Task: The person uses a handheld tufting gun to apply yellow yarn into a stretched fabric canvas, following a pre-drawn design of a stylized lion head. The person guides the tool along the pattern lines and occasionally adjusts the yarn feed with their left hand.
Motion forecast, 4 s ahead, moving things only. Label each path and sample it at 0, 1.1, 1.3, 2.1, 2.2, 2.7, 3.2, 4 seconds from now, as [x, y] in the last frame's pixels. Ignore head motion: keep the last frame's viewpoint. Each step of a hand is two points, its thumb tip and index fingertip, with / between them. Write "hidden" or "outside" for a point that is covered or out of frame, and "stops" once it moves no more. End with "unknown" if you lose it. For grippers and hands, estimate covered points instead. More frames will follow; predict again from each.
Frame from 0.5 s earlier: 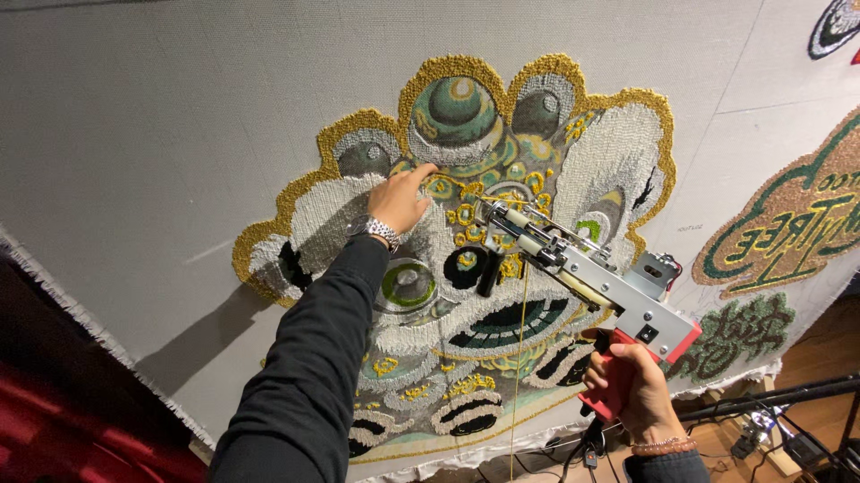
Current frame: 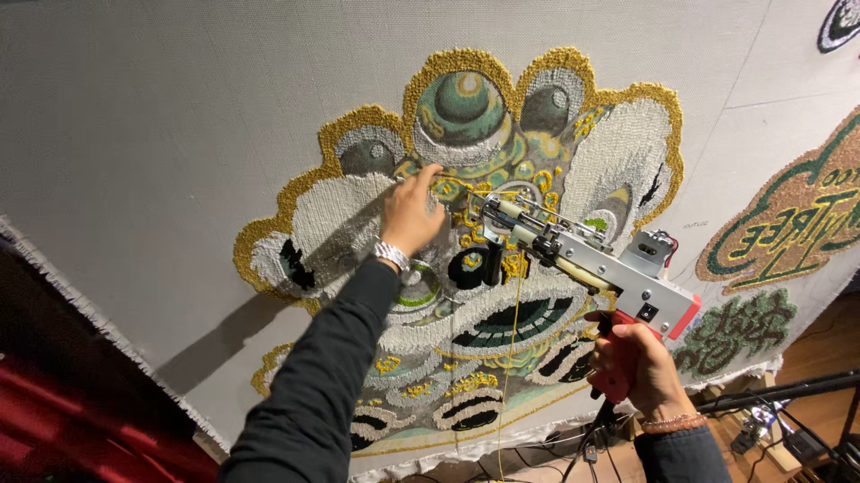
silver and red tufting gun: [602, 271] [614, 265] [614, 261] [583, 234] [575, 226] [546, 236] stops
yellow yarn strand: [516, 306] [516, 325] [516, 324] [514, 326] [512, 327] [495, 319] [497, 321] [503, 318]
left hand: [440, 206]/[438, 169] [529, 262]/[523, 269] [525, 259]/[522, 258] [484, 251]/[476, 246] [475, 248]/[466, 237] [451, 234]/[441, 219] [453, 236]/[446, 224] [447, 234]/[437, 221]
right hand: [619, 330]/[590, 319] [637, 324]/[606, 317] [635, 318]/[600, 311] [603, 289]/[595, 289] [591, 286]/[582, 281] [570, 292]/[586, 269] [580, 296]/[590, 270] [583, 291]/[599, 271]

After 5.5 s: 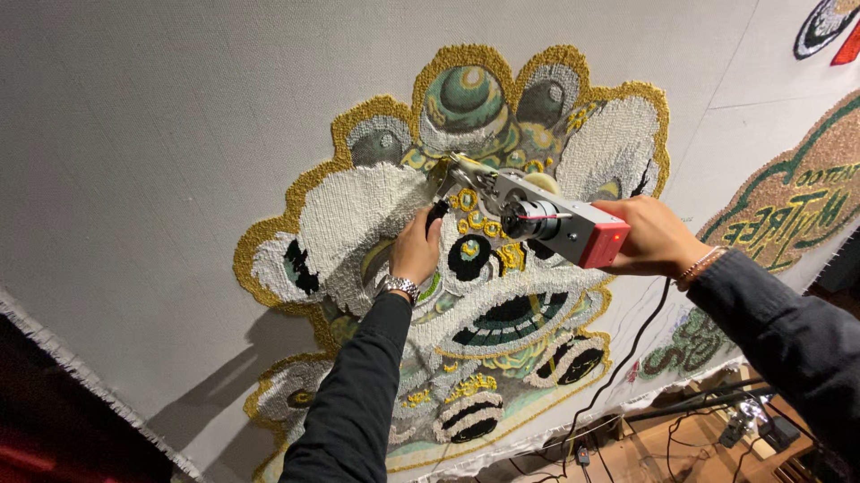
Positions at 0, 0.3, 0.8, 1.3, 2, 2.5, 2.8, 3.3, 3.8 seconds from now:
silver and red tufting gun: [540, 213] [543, 212] [548, 207] [555, 209] [557, 208] [563, 211] [586, 217] [625, 225] [595, 249]
yellow yarn strand: [531, 302] [507, 295] [505, 298] [517, 305] [499, 307] [477, 297] [480, 297] [505, 307] [490, 322]
left hand: [438, 220]/[428, 206] [437, 220]/[424, 207] [438, 221]/[427, 209] [440, 224]/[429, 211] [441, 229]/[430, 216] [444, 239]/[439, 236] [499, 223]/[491, 218] [520, 234]/[525, 239] [492, 270]/[493, 270]
right hand: [591, 258]/[590, 222] [599, 253]/[587, 210] [607, 244]/[587, 196] [618, 222]/[588, 177] [626, 194]/[595, 171] [621, 247]/[596, 192] [639, 256]/[633, 216] [659, 283]/[637, 264] [624, 309]/[596, 297]

